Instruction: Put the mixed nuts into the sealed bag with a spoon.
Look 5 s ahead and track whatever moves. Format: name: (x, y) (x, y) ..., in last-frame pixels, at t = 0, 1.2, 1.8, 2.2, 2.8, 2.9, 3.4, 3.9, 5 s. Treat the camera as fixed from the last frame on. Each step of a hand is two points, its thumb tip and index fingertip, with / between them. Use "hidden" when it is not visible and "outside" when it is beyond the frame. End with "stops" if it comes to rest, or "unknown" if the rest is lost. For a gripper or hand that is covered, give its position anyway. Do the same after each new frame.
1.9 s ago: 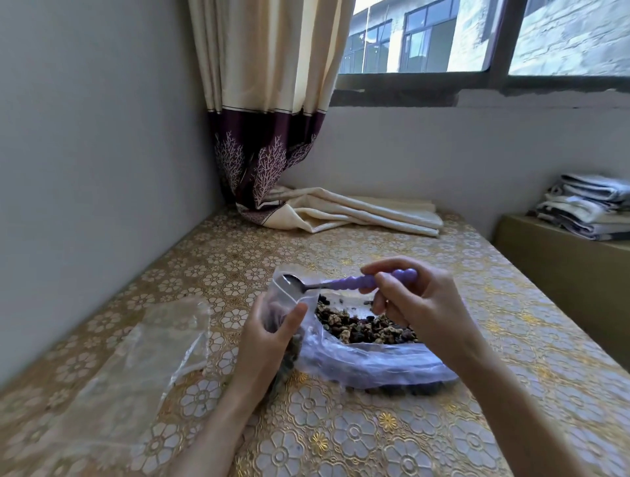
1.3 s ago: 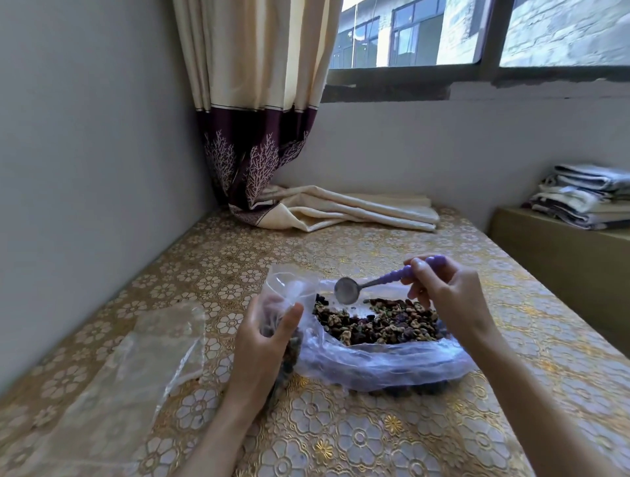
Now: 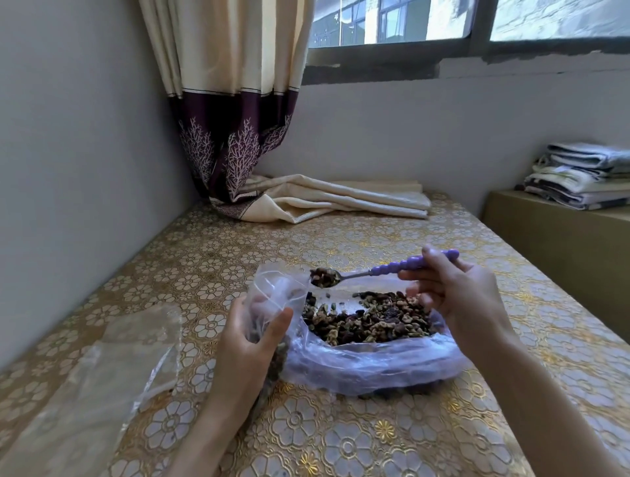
metal spoon with purple handle: (384, 269) (415, 264) (413, 293) (420, 284) (402, 271) (387, 278) (370, 279) (406, 277) (392, 286)
small clear zip bag with nuts: (272, 330) (263, 336) (277, 306) (292, 313) (293, 313) (293, 314) (288, 315) stops
left hand: (294, 324)/(277, 291) (285, 320)/(278, 304) (301, 291)/(287, 288) (324, 318)/(300, 307) (328, 321)/(295, 299) (330, 324)/(297, 301) (327, 321)/(297, 303) (320, 312)/(294, 303) (319, 310)/(294, 301)
right hand: (424, 245)/(408, 264) (459, 250)/(440, 253) (434, 268)/(423, 286) (446, 260)/(433, 279) (448, 241)/(429, 264) (427, 246)/(410, 270) (411, 266)/(392, 268) (437, 254)/(421, 268) (427, 257)/(410, 281)

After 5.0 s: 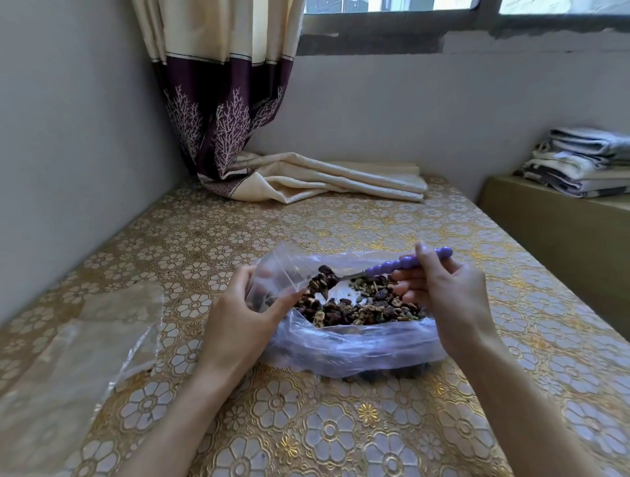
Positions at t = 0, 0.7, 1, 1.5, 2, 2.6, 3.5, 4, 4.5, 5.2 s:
metal spoon with purple handle: (382, 269) (365, 256) (337, 269) (398, 253) (398, 272) (394, 272) (381, 252) (353, 258) (392, 270) (354, 290)
small clear zip bag with nuts: (269, 293) (271, 292) (268, 293) (242, 295) (219, 286) (248, 292) (270, 298) (262, 297) (257, 288) (255, 288)
left hand: (304, 292)/(279, 282) (310, 296)/(284, 280) (309, 297)/(284, 280) (269, 262)/(256, 266) (230, 251)/(235, 255) (293, 297)/(256, 253) (309, 303)/(276, 250) (301, 300)/(268, 252) (286, 288)/(259, 250) (284, 284)/(258, 249)
right hand: (420, 240)/(401, 264) (416, 227)/(388, 252) (374, 253)/(354, 254) (441, 232)/(421, 246) (427, 239)/(411, 260) (422, 240)/(408, 266) (434, 220)/(408, 246) (403, 241)/(380, 248) (419, 240)/(406, 262) (378, 261)/(364, 293)

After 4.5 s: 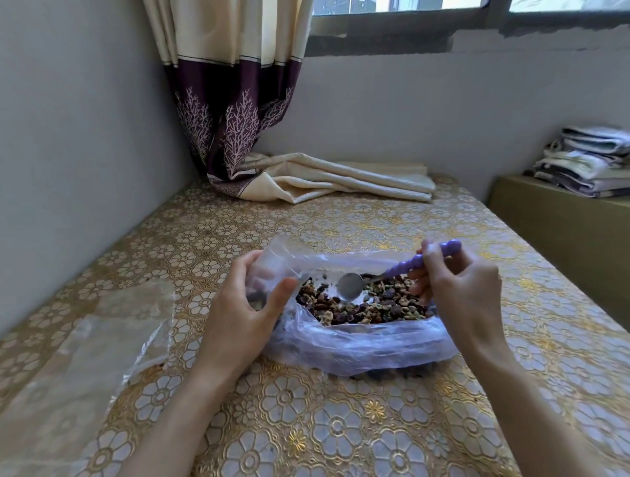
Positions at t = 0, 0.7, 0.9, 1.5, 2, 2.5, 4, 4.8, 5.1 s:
metal spoon with purple handle: (400, 269) (362, 288) (371, 283) (408, 244) (349, 265) (395, 242) (379, 259) (346, 260) (394, 243)
left hand: (295, 286)/(269, 248) (293, 281)/(268, 248) (294, 282)/(268, 249) (307, 289)/(277, 253) (311, 297)/(281, 255) (306, 293)/(277, 255) (290, 280)/(273, 255) stops
right hand: (427, 239)/(414, 261) (386, 260)/(372, 292) (405, 251)/(387, 280) (460, 218)/(434, 241) (394, 241)/(374, 257) (446, 226)/(426, 237) (416, 240)/(398, 263) (393, 248)/(372, 247) (441, 225)/(422, 237)

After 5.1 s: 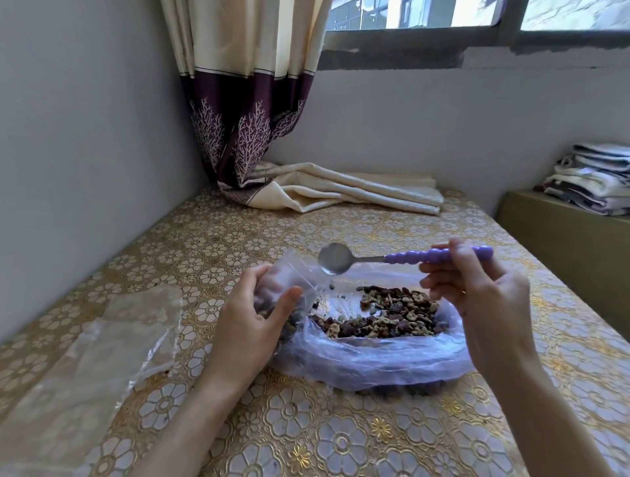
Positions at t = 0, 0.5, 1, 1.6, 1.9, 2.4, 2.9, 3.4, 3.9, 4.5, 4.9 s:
metal spoon with purple handle: (404, 258) (409, 279) (387, 300) (396, 291) (408, 278) (369, 263) (357, 266) (404, 281) (371, 304) (407, 273) (380, 262)
left hand: (302, 290)/(282, 265) (295, 288)/(278, 265) (297, 288)/(280, 264) (299, 292)/(282, 268) (300, 292)/(283, 267) (306, 299)/(284, 266) (306, 289)/(284, 262) (292, 287)/(282, 269) (291, 282)/(280, 267) (299, 292)/(285, 264) (306, 296)/(290, 268)
right hand: (451, 241)/(432, 253) (448, 248)/(430, 270) (422, 265)/(407, 289) (433, 259)/(417, 284) (453, 247)/(434, 270) (420, 232)/(395, 253) (408, 249)/(385, 252) (428, 247)/(409, 272) (401, 266)/(387, 300) (453, 246)/(431, 268) (431, 229)/(406, 256)

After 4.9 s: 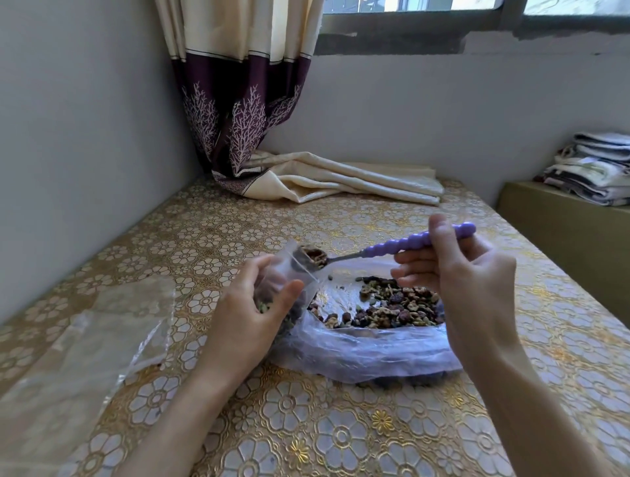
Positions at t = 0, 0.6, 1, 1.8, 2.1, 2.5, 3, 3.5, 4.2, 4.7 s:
metal spoon with purple handle: (381, 249) (350, 259) (426, 249) (413, 285) (412, 286) (426, 261) (365, 253) (349, 252) (423, 267) (394, 292)
left hand: (304, 285)/(287, 257) (306, 288)/(283, 254) (297, 278)/(280, 254) (295, 279)/(281, 257) (295, 279)/(281, 256) (299, 279)/(283, 256) (306, 288)/(289, 259) (311, 290)/(283, 255) (286, 275)/(281, 267) (287, 274)/(280, 268)
right hand: (435, 214)/(409, 243) (399, 246)/(379, 244) (473, 221)/(455, 239) (444, 239)/(432, 268) (447, 243)/(436, 271) (476, 226)/(457, 250) (414, 213)/(392, 239) (403, 234)/(381, 234) (454, 229)/(439, 256) (427, 249)/(414, 280)

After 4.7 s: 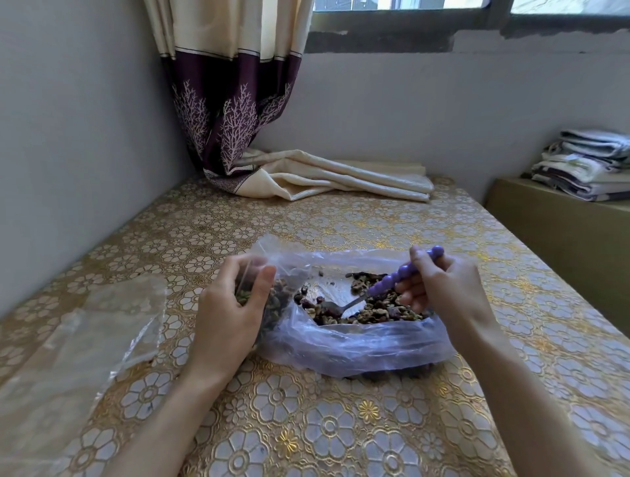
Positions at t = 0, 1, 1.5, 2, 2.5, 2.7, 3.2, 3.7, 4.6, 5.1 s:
metal spoon with purple handle: (382, 286) (404, 244) (332, 259) (349, 247) (410, 260) (389, 272) (348, 287) (341, 282) (383, 240) (319, 260)
left hand: (276, 270)/(270, 264) (299, 294)/(278, 260) (309, 305)/(272, 244) (307, 299)/(268, 245) (297, 286)/(269, 253) (285, 277)/(259, 248) (284, 273)/(258, 247) (283, 275)/(257, 246) (302, 292)/(272, 252) (301, 290)/(262, 245)
right hand: (413, 244)/(400, 275) (458, 214)/(433, 238) (379, 229)/(357, 251) (403, 226)/(380, 231) (447, 229)/(428, 251) (420, 238)/(405, 263) (375, 255)/(365, 281) (367, 254)/(348, 285) (435, 218)/(411, 238) (363, 244)/(345, 249)

